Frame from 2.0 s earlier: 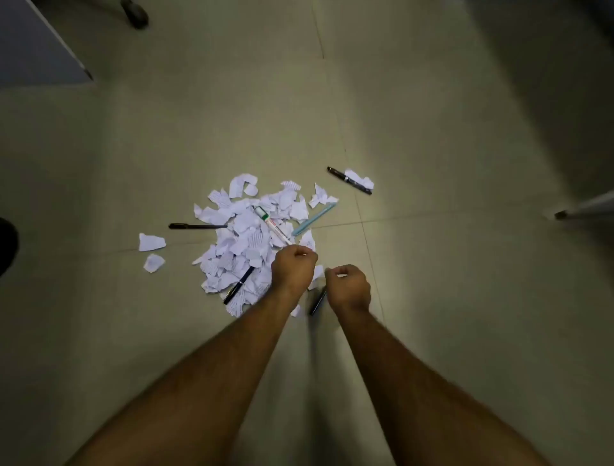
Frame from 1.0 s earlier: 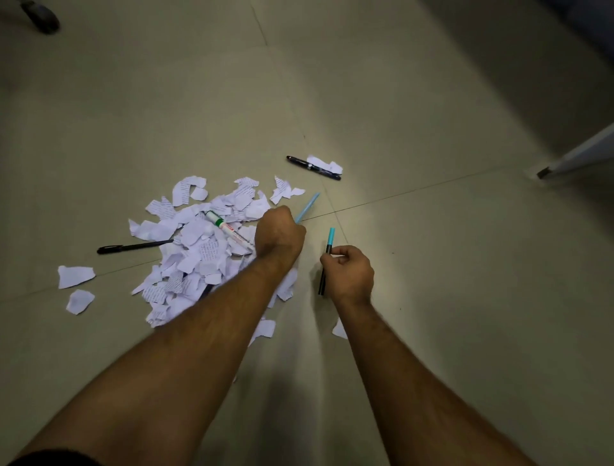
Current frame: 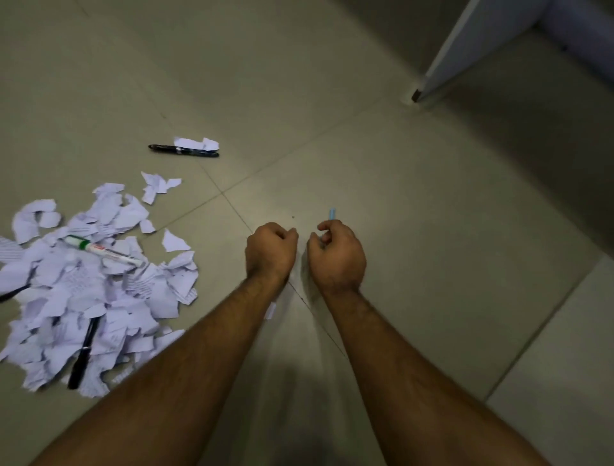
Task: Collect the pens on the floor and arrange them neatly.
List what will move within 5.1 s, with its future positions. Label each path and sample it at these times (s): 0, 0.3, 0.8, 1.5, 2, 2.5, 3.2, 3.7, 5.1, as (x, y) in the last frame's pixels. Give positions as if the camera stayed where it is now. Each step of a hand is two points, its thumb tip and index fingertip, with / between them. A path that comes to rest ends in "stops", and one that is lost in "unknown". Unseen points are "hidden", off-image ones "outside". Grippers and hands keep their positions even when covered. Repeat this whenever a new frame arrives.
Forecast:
black patterned marker: (184, 151) (184, 151) (175, 148) (181, 153) (183, 159) (168, 203) (188, 229) (352, 242) (350, 249)
white marker with green cap: (104, 252) (104, 252) (104, 252) (104, 252) (104, 252) (90, 245) (146, 210) (322, 239) (317, 241)
black pen: (83, 353) (83, 353) (83, 353) (83, 353) (83, 353) (83, 353) (83, 353) (83, 353) (62, 370)
left hand: (292, 228)/(288, 239) (221, 229)/(181, 206) (219, 231)/(174, 200) (219, 229)/(173, 199) (220, 230)/(175, 201) (124, 242)/(122, 237) (152, 235)/(136, 247) (329, 256)/(313, 260) (9, 353)/(7, 341)
right hand: (314, 235)/(319, 228) (225, 205)/(230, 197) (200, 179)/(199, 157) (187, 171)/(181, 152) (189, 179)/(190, 172) (169, 226)/(170, 207) (180, 247)/(185, 235) (345, 261)/(348, 256) (52, 354)/(79, 337)

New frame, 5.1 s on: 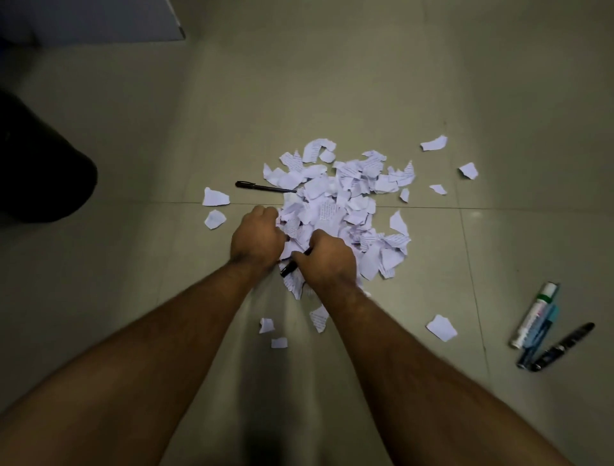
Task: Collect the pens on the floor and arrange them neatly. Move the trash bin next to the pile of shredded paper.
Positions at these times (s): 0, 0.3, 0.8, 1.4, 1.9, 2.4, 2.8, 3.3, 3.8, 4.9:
black pen: (296, 261) (295, 260) (303, 245) (445, 254) (552, 323) (524, 304) stops
black pen: (265, 187) (265, 187) (242, 211) (422, 241) (530, 314) (513, 298) stops
trash bin with black liner: (40, 163) (40, 163) (40, 163) (40, 163) (40, 163) (40, 163) (40, 163) outside outside (108, 148)
left hand: (274, 228)/(273, 219) (276, 213)/(276, 199) (268, 203)/(268, 194) (422, 238)/(421, 234) (515, 301)/(510, 301) (350, 216)/(345, 214) (151, 196)/(139, 194) outside outside (131, 159)/(106, 170)
right hand: (298, 247)/(313, 247) (299, 241)/(315, 235) (294, 233)/(311, 231) (442, 255)/(451, 243) (538, 319)/(548, 316) (365, 220)/(367, 212) (192, 239)/(208, 212) (180, 255)/(203, 205) (179, 253)/(201, 204) (225, 210)/(239, 181)

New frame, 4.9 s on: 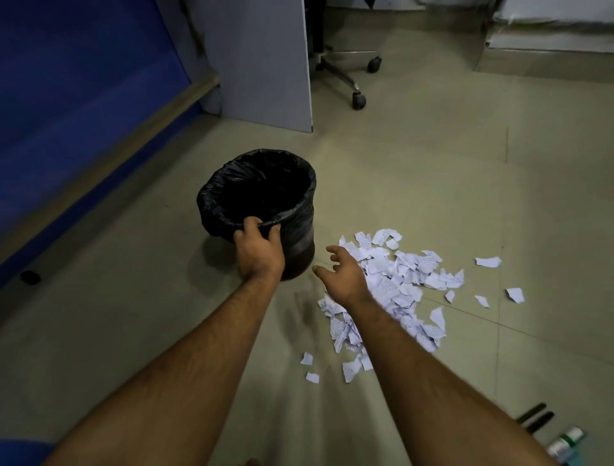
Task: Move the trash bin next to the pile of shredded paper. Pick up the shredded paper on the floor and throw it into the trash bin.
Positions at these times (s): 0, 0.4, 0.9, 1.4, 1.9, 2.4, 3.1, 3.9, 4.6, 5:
trash bin with black liner: (262, 209) (237, 201) (235, 210) stops
shredded white paper: (391, 290) (391, 290) (391, 290) (391, 290) (377, 305) (372, 313) (362, 234) (230, 184) (354, 284) (391, 306)
left hand: (277, 223)/(260, 223) (247, 217)/(230, 216) (249, 231)/(229, 227) (311, 278)/(310, 273) (369, 330)/(366, 296) (347, 302)/(353, 297) (341, 226)/(341, 226) (229, 183)/(221, 188) (324, 196)/(323, 198) (391, 363)/(386, 330)
right hand: (313, 266)/(326, 249) (297, 268)/(310, 255) (292, 262)/(302, 248) (337, 273)/(338, 263) (369, 327)/(389, 302) (396, 316)/(392, 316) (381, 245)/(375, 250) (232, 186)/(241, 185) (349, 190)/(349, 186) (408, 353)/(430, 350)

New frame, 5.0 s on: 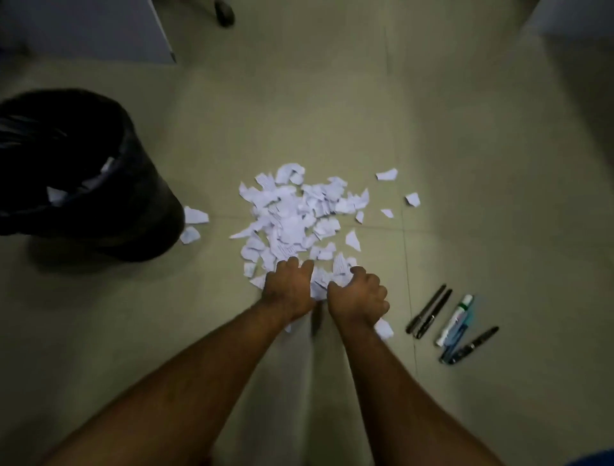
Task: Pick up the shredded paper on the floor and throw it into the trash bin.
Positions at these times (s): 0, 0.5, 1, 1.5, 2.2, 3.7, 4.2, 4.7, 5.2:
shredded white paper: (305, 245) (311, 281) (305, 283) (307, 269) (299, 271) (57, 128) (290, 207) stops
left hand: (317, 299)/(307, 269) (305, 301)/(291, 278) (292, 301)/(281, 279) (292, 283)/(280, 257) (283, 284)/(281, 254) (37, 123)/(49, 145) (81, 118)/(83, 118) (245, 214)/(243, 201) (228, 236)/(218, 216)
right hand: (331, 284)/(351, 275) (328, 293)/(335, 276) (323, 296)/(328, 280) (321, 277)/(341, 254) (315, 277)/(312, 271) (55, 124)/(66, 132) (112, 119)/(110, 112) (267, 212)/(272, 202) (275, 248)/(294, 229)

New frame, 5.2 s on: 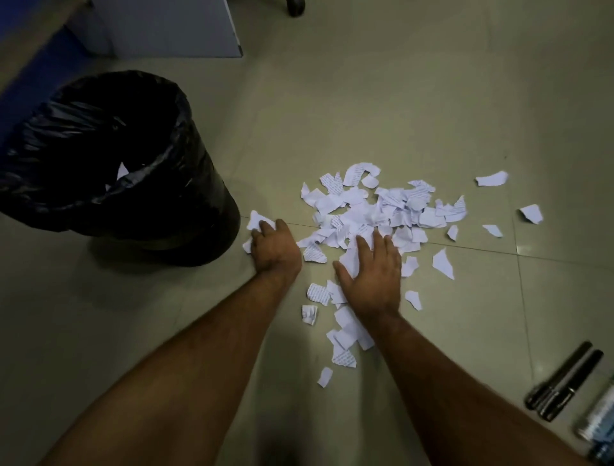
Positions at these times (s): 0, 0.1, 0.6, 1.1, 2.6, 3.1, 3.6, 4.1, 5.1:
shredded white paper: (369, 226) (359, 233) (359, 252) (362, 259) (102, 150) (386, 204) (386, 204) (360, 308) (358, 314)
left hand: (284, 244)/(274, 219) (306, 251)/(303, 225) (347, 271)/(348, 224) (347, 269)/(347, 259) (58, 138)/(55, 136) (124, 86)/(132, 79) (360, 291)/(346, 259) (351, 319)/(349, 286) (348, 350)/(355, 299)
right hand: (339, 262)/(363, 240) (341, 263)/(364, 241) (364, 263)/(382, 231) (380, 276)/(373, 270) (99, 133)/(98, 125) (151, 65)/(158, 59) (368, 291)/(375, 267) (364, 329)/(380, 295) (365, 339)/(373, 314)

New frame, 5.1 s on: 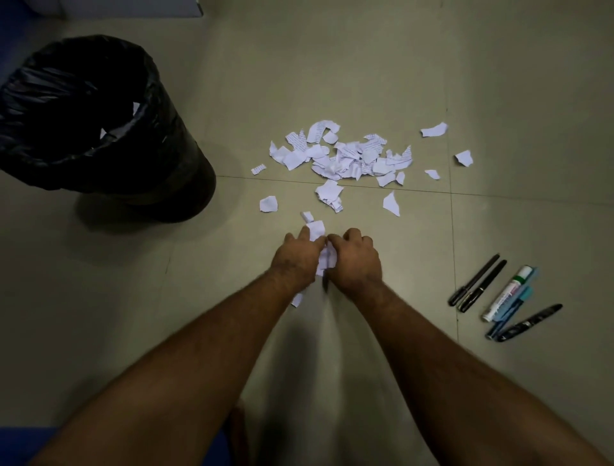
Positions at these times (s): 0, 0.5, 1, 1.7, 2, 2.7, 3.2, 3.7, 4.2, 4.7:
shredded white paper: (323, 252) (322, 254) (288, 156) (129, 97) (341, 154) (341, 154) (341, 154) (341, 154) (323, 206) (328, 197)
left hand: (314, 278)/(318, 238) (300, 248)/(303, 247) (256, 147)/(257, 160) (38, 78)/(45, 100) (43, 91)/(53, 84) (272, 193)/(267, 180) (287, 278)/(285, 260) (294, 292)/(297, 260) (291, 221)/(293, 203) (301, 194)/(309, 172)
right hand: (326, 266)/(332, 248) (338, 261)/(340, 261) (281, 159)/(289, 165) (82, 73)/(89, 81) (91, 77)/(97, 65) (281, 165)/(287, 157) (307, 271)/(318, 257) (326, 257)/(341, 253) (328, 221)/(345, 216) (325, 214)/(345, 191)

